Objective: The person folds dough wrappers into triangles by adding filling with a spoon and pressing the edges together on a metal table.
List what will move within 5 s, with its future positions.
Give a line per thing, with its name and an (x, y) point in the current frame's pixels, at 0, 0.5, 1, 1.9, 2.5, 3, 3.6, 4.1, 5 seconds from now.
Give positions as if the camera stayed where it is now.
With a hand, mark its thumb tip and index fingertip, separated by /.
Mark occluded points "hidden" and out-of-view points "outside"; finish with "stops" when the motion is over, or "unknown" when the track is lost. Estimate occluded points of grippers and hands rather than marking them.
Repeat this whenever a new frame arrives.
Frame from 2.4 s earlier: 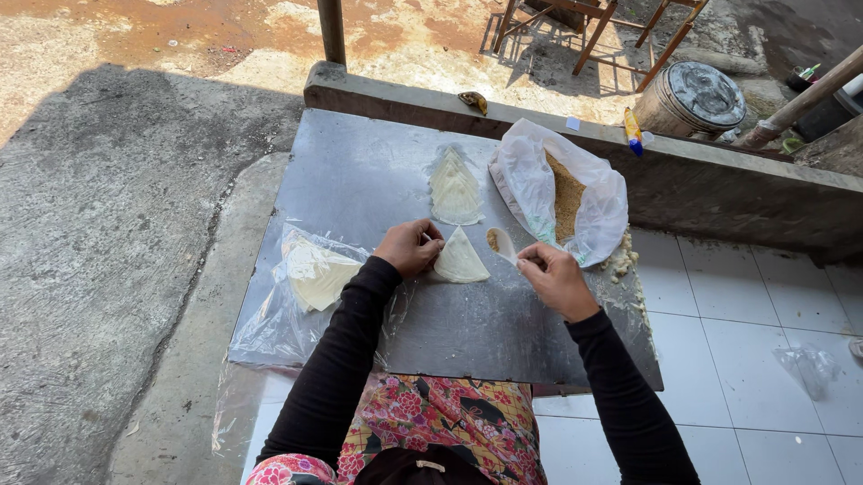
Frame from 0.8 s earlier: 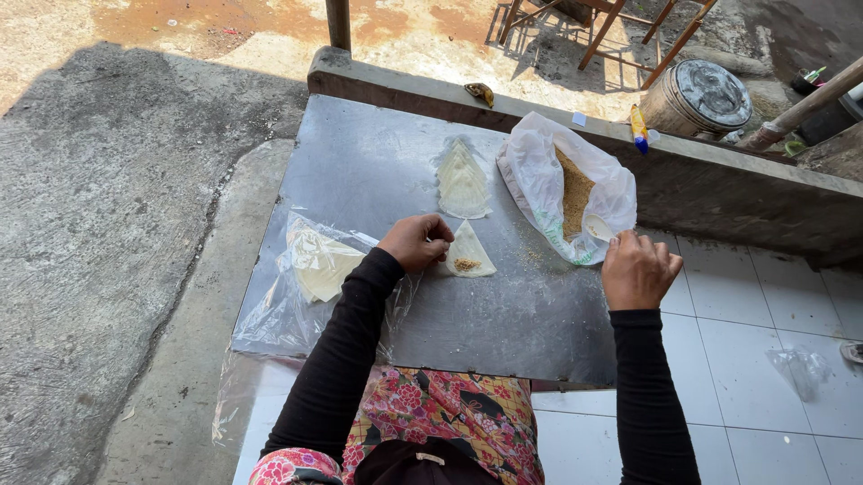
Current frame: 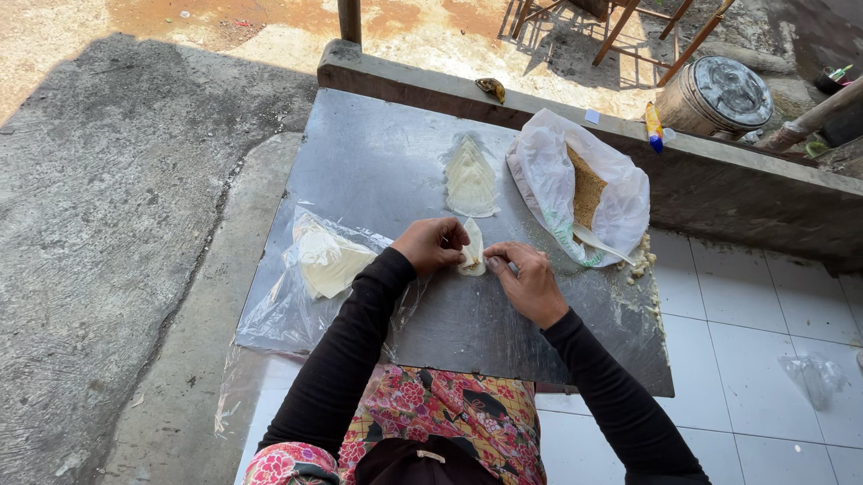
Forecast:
right hand: (491, 259)/(488, 253) (478, 267)/(480, 256) (482, 275)/(478, 258) (488, 266)/(481, 253) (486, 264)/(483, 254) (485, 256)/(485, 246) (478, 264)/(484, 250) (480, 256)/(479, 245) (483, 248)/(481, 238)

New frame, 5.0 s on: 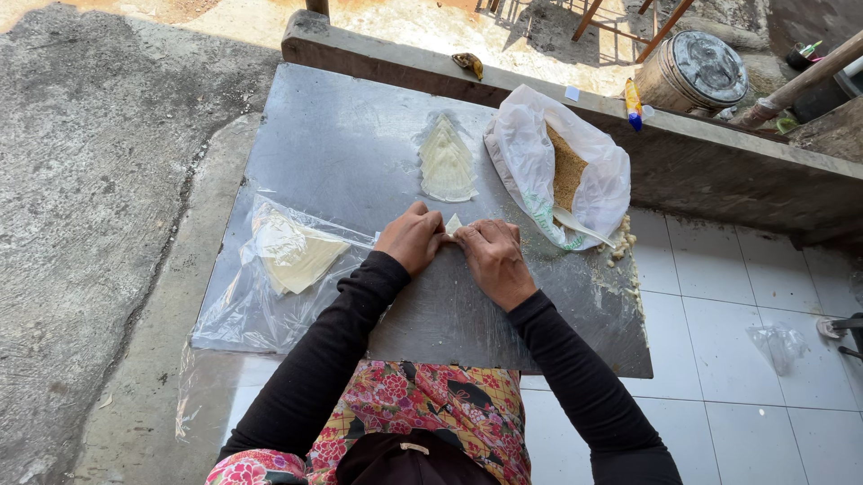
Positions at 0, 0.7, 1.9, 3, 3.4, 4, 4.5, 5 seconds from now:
white plastic spoon: (583, 228) (583, 228) (583, 228) (583, 228) (583, 228) (583, 228) (583, 228) (562, 228)
triangular dough wrapper: hidden hidden (450, 170) (450, 170) (450, 170) (471, 181) (469, 224) (458, 252)
left hand: (445, 235)/(435, 230) (441, 228)/(442, 216) (443, 219)/(437, 217) (442, 223)/(438, 200) (439, 220)/(437, 196) (434, 220)/(438, 191) (442, 214)/(442, 211) (444, 239)/(435, 226)
right hand: (461, 242)/(460, 232) (469, 243)/(457, 215) (462, 236)/(456, 215) (437, 457)/(411, 428) (466, 279)/(458, 255) (486, 184)/(489, 179) (472, 247)/(470, 237) (531, 229)/(541, 219)

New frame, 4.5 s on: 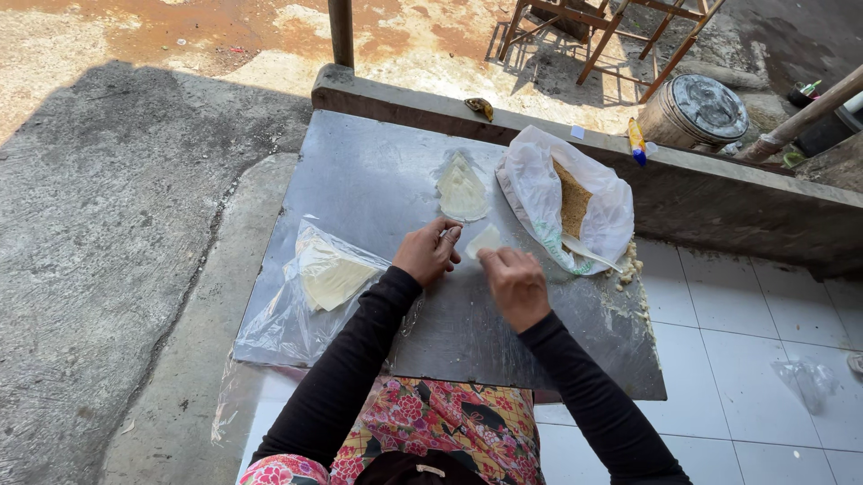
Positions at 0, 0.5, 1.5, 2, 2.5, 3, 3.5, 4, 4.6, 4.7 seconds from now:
white plastic spoon: (591, 255) (572, 247) (585, 202) (574, 211) (583, 227) (496, 268) (497, 266) (602, 233) (582, 240) (582, 240)
triangular dough wrapper: (484, 242) (474, 269) stops
left hand: (459, 233)/(458, 231) (461, 257)/(452, 245) (457, 265)/(452, 252) (457, 265)/(452, 253) (456, 265)/(451, 253) (453, 263)/(449, 251) (453, 262)/(448, 251) (448, 254)/(450, 251) (455, 272)/(452, 259) (456, 273)/(454, 259)
right hand: (487, 263)/(486, 254) (543, 247)/(552, 237) (593, 208)/(595, 202) (576, 212)/(584, 214) (592, 230)/(592, 229) (508, 276)/(506, 264) (507, 273)/(507, 263) (607, 236)/(613, 236) (498, 288)/(497, 280) (492, 284)/(491, 276)

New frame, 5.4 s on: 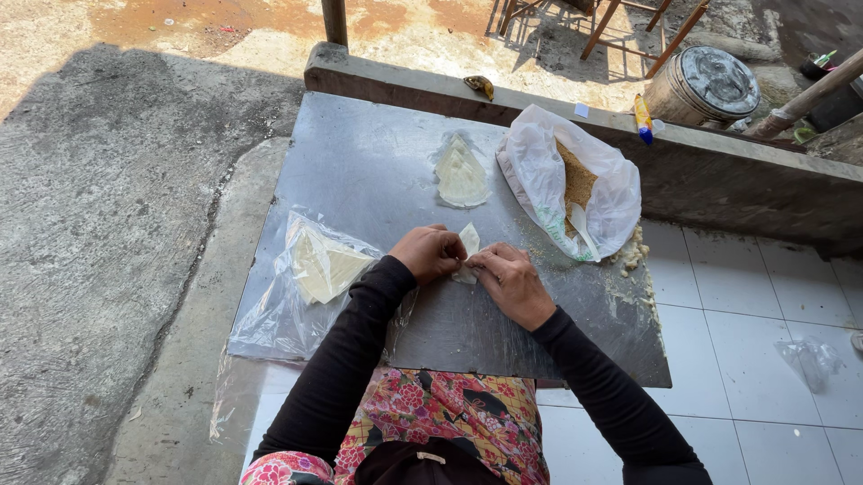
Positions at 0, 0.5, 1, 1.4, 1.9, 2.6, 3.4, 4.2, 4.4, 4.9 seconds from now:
triangular dough wrapper: (467, 253) (469, 247) (468, 243) (472, 240) (469, 237) (469, 234) (469, 235) (468, 236) (469, 233) (462, 230)
left hand: (454, 264)/(459, 255) (459, 281)/(460, 258) (462, 260)/(460, 255) (463, 254)/(460, 248) (459, 250)/(455, 240) (459, 253)/(454, 244) (460, 245)/(453, 239) (460, 239)/(450, 235) (461, 234)/(452, 231) (455, 223)/(451, 220)
right hand: (477, 271)/(471, 263) (481, 274)/(473, 259) (476, 270)/(475, 254) (476, 255)/(477, 245) (472, 263)/(473, 252) (471, 254)/(471, 247) (471, 248)/(473, 242) (474, 249)/(475, 237) (475, 243)/(476, 236) (485, 242)/(475, 215)

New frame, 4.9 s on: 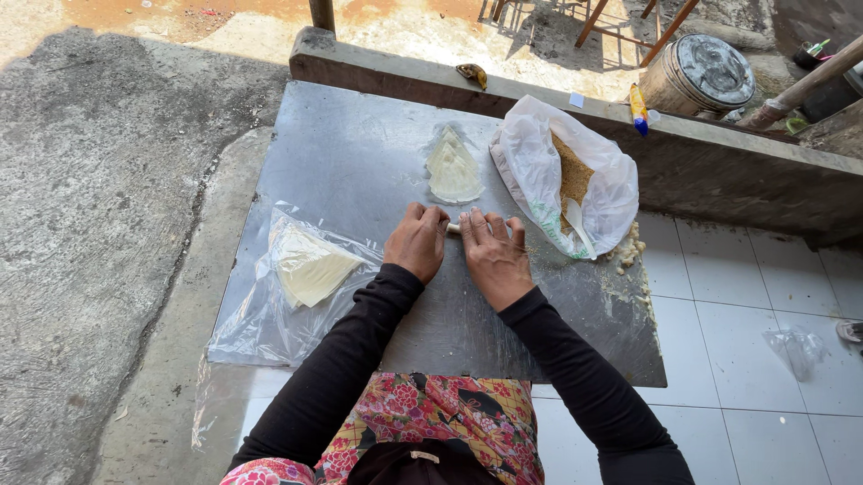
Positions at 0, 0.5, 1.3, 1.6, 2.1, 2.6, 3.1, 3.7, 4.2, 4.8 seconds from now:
triangular dough wrapper: (453, 229) (459, 220) (459, 214) (490, 324) hidden hidden hidden hidden hidden hidden
triangular dough wrapper: (453, 168) (453, 168) (453, 168) (453, 168) (453, 168) (453, 168) (453, 168) (484, 182) (467, 243) (468, 251)
left hand: (446, 222)/(441, 219) (445, 224)/(440, 220) (444, 226)/(438, 223) (440, 221)/(436, 215) (426, 207)/(426, 200) (427, 207)/(427, 193) (426, 206)/(426, 195) (429, 211)/(431, 202) (441, 219)/(442, 214) (458, 258)/(442, 253)
right hand: (477, 242)/(466, 213) (487, 225)/(471, 195) (467, 213)/(466, 206) (497, 338)/(494, 323) (449, 368)/(450, 361) (463, 312)/(454, 290) (463, 199)/(463, 192) (506, 176)/(507, 179) (473, 265)/(468, 253) (476, 287)/(465, 272)

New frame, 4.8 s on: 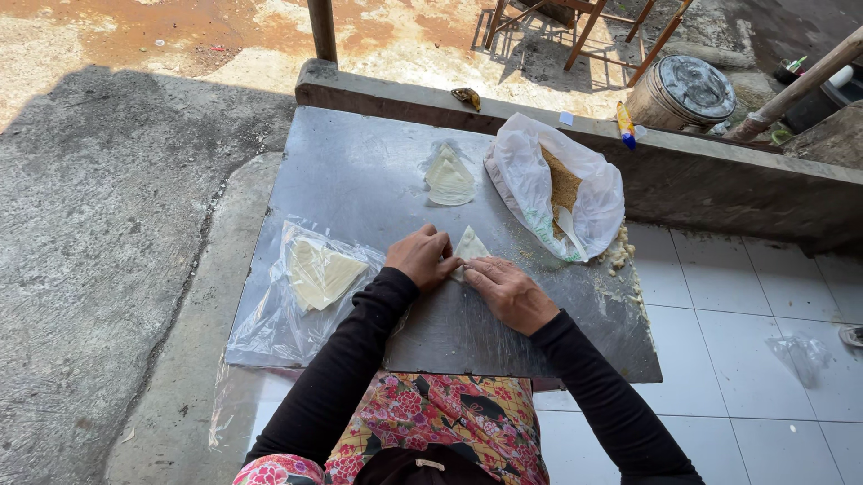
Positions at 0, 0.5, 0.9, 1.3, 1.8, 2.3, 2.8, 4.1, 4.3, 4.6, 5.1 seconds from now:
white plastic spoon: (570, 232) (572, 230) (572, 234) (579, 223) (567, 222) (562, 229) (485, 257) (584, 245) stops
left hand: (460, 260)/(444, 256) (455, 256)/(443, 249) (454, 255)/(444, 247) (454, 259)/(445, 251) (453, 259)/(445, 249) (450, 256)/(442, 246) (443, 242)/(439, 241) (452, 258)/(450, 246) stops
right hand: (478, 284)/(467, 271) (581, 243)/(590, 235) (571, 244)/(582, 244) (587, 227)/(590, 226) (571, 228)/(575, 227) (572, 235)/(573, 233) (507, 266)/(500, 257) (514, 283)/(514, 270) (495, 278)/(489, 267) (486, 262)/(482, 255) (477, 266)/(476, 256)

